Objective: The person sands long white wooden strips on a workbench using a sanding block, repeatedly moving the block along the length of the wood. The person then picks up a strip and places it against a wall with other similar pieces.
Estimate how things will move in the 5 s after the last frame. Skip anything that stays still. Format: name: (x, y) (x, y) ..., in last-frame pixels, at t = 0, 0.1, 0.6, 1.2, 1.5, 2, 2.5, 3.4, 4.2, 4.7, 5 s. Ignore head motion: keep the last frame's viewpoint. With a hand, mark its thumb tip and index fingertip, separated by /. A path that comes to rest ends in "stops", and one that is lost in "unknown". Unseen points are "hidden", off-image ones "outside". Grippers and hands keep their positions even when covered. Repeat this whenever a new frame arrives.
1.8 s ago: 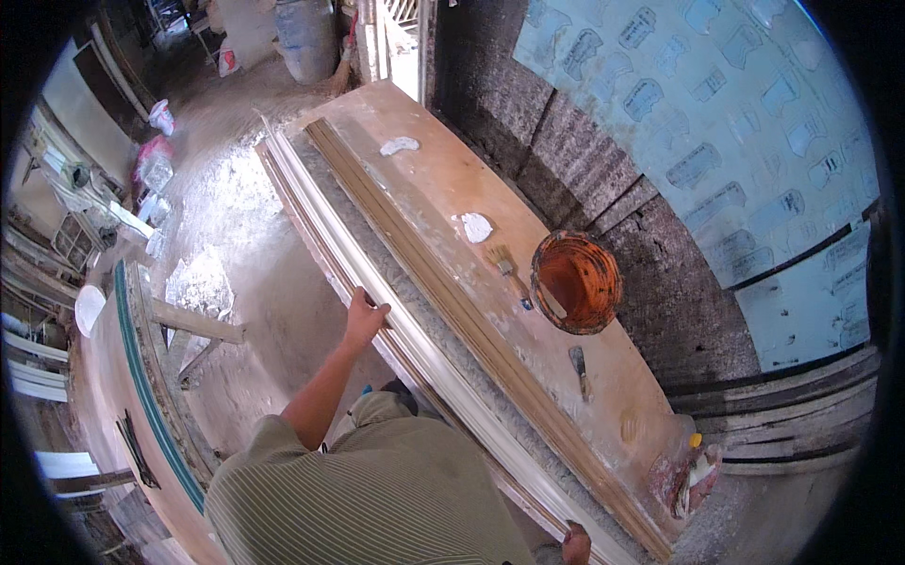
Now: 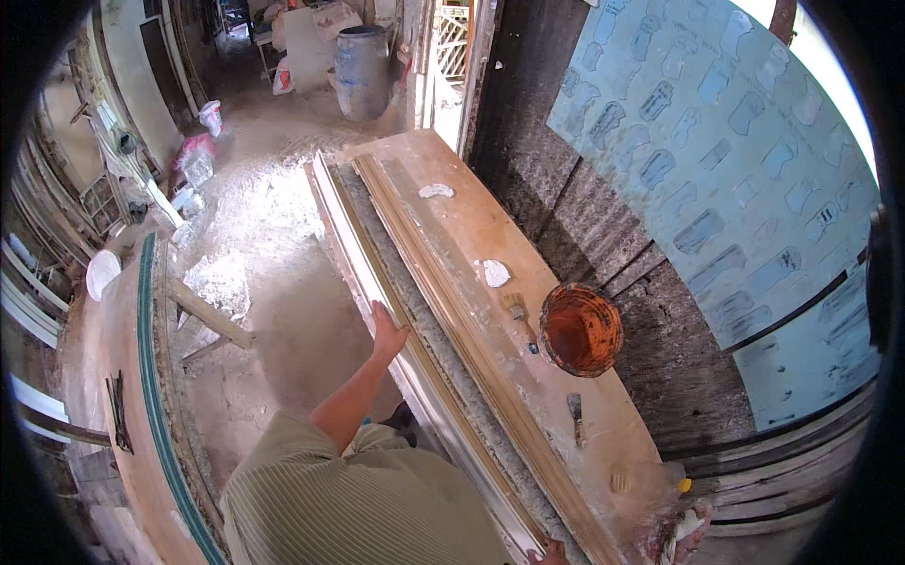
long white molding strip: (410, 353) (405, 354) (364, 317) (316, 141) (306, 92) (227, 51) (170, 53) (59, 217) hidden hidden hidden
left hand: (407, 325)/(376, 299) (400, 322)/(372, 296) (366, 301)/(346, 268) (217, 182)/(219, 155) (243, 165)/(267, 164) (201, 111)/(213, 109) (152, 97)/(160, 95) (71, 183)/(76, 185) (23, 255)/(26, 254) unknown
right hand: (535, 548)/(548, 537) (537, 545)/(549, 535) (510, 520)/(520, 515) (380, 428)/(386, 428) (337, 354)/(343, 356) (271, 227)/(279, 226) (228, 177)/(237, 175) (134, 200)/(133, 202) (73, 261)/(72, 263) (53, 288)/(53, 291) (47, 299)/(46, 301)

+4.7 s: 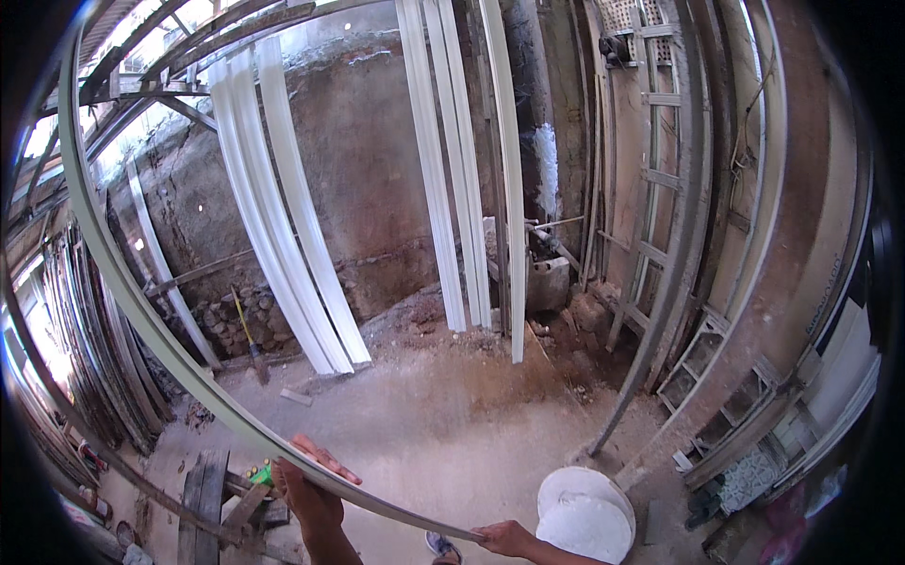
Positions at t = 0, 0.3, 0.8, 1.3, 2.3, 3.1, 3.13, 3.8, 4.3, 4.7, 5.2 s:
long white molding strip: (167, 353) (236, 257) (325, 205) (349, 182) (397, 133) (414, 131) (414, 131) (411, 135) stops
left hand: (275, 457)/(308, 461) (302, 339)/(328, 349) (361, 257)/(373, 261) (383, 226)/(383, 230) (398, 169)/(400, 170) (412, 151)/(413, 157) (412, 152)/(413, 157) (412, 165)/(413, 166) (412, 166)/(404, 158) (410, 163)/(402, 156) (408, 149)/(401, 144)
right hand: (477, 540)/(470, 530) (455, 473)/(452, 464) (462, 395)/(462, 388) (448, 325)/(446, 322) (417, 237)/(421, 238) (433, 212)/(437, 212) (433, 214)/(437, 213) (431, 225)/(437, 226) (430, 232)/(437, 234) (430, 228)/(435, 230) (428, 213)/(434, 213)

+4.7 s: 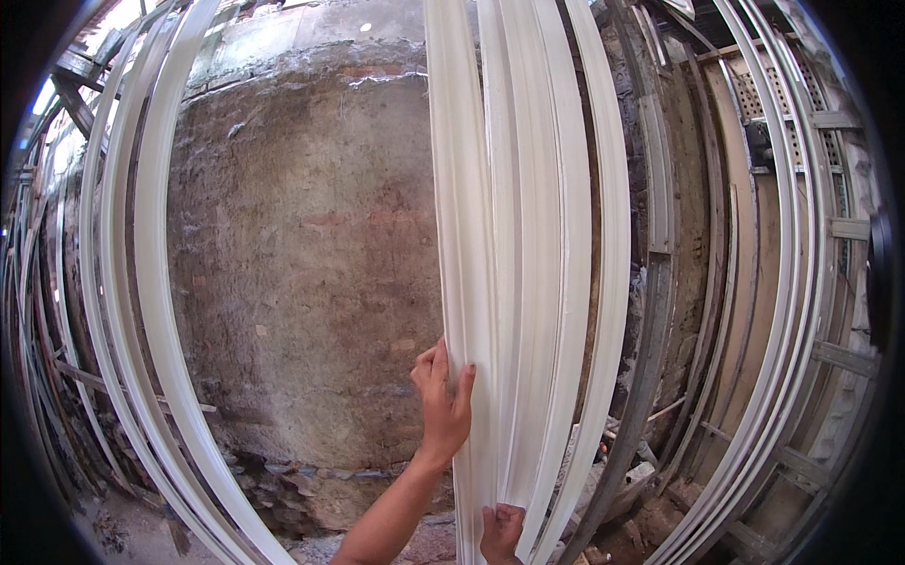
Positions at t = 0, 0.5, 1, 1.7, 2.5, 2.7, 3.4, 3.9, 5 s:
long white molding strip: (468, 275) (472, 276) (469, 336) hidden hidden hidden hidden hidden hidden
left hand: (468, 370)/(442, 338) (469, 322)/(444, 296) (446, 420)/(426, 395) unknown
right hand: (483, 511)/(492, 507) (488, 491)/(503, 489) (482, 509)/(495, 505) unknown

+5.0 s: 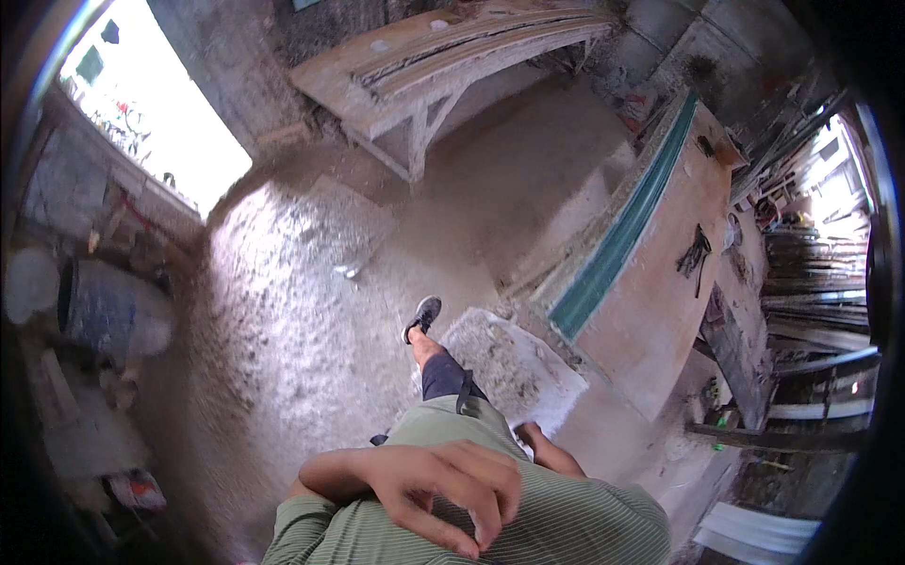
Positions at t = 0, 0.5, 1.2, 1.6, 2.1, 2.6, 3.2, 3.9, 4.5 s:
left hand: (467, 556)/(482, 546) (427, 98)/(426, 114) (551, 24)/(546, 27) (596, 50)/(594, 52) (616, 43)/(614, 45) (628, 25)/(627, 28) (605, 23)/(601, 26) (607, 40)/(601, 42) (589, 59)/(585, 63)
right hand: (511, 430)/(515, 436) (471, 236)/(472, 236) (517, 255)/(520, 257) (539, 200)/(536, 206) (627, 154)/(624, 154) (630, 131)/(624, 132) (627, 81)/(629, 85) (571, 77)/(567, 80) (513, 36)/(510, 37)

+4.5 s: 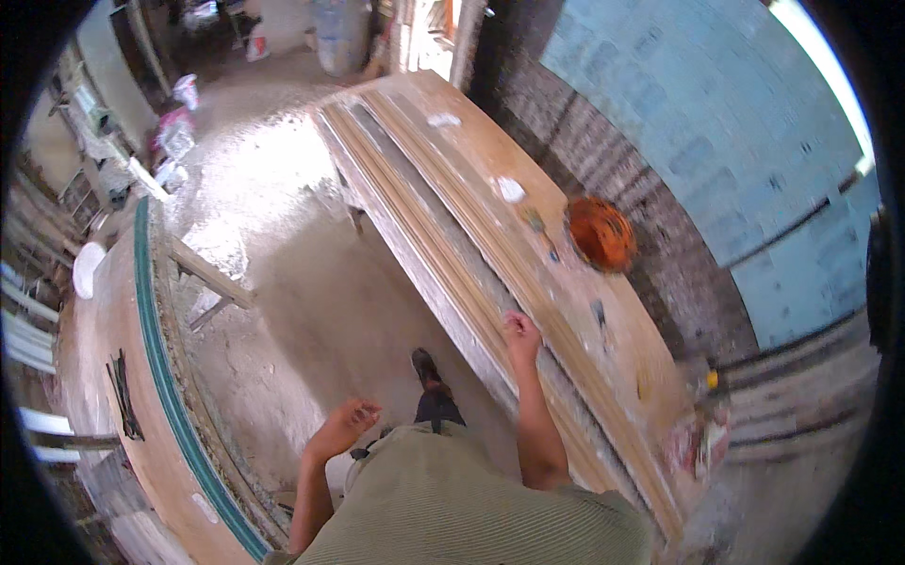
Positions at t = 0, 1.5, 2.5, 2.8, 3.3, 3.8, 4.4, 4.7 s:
paintbrush with blue-tipped handle: (539, 230) (273, 312) outside outside outside outside outside outside
left hand: (377, 418)/(376, 410) (315, 520)/(314, 513) outside outside outside outside outside outside
right hand: (509, 318)/(508, 313) (277, 292)/(280, 288) (262, 558)/(276, 555) outside outside outside outside outside

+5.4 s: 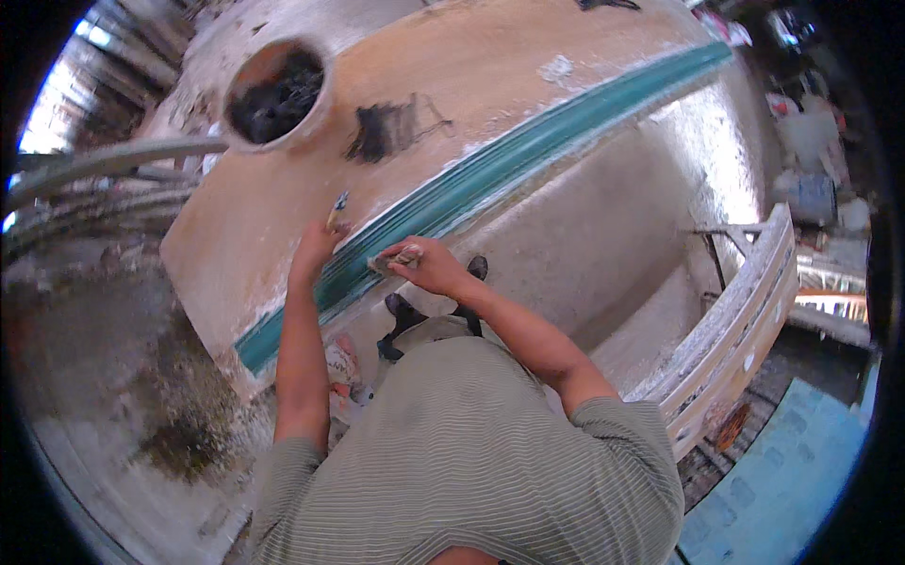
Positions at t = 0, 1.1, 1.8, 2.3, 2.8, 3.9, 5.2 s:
paintbrush with blue-tipped handle: (332, 220) (399, 130) (584, 91) (596, 58) (658, 41) (706, 53) (705, 241)
small worn gray brush: (392, 261) (516, 171) (661, 64) (708, 65) (704, 49) (726, 41) (540, 17)
left hand: (345, 229)/(338, 229) (418, 143)/(404, 132) (598, 95)/(589, 101) (606, 54)/(598, 60) (667, 43)/(661, 46) (713, 58)/(710, 63) (705, 233)/(696, 234)
right hand: (406, 255)/(403, 246) (528, 165)/(523, 160) (651, 62)/(647, 70) (695, 66)/(692, 64) (692, 51)/(694, 54) (718, 40)/(718, 42) (533, 13)/(529, 24)

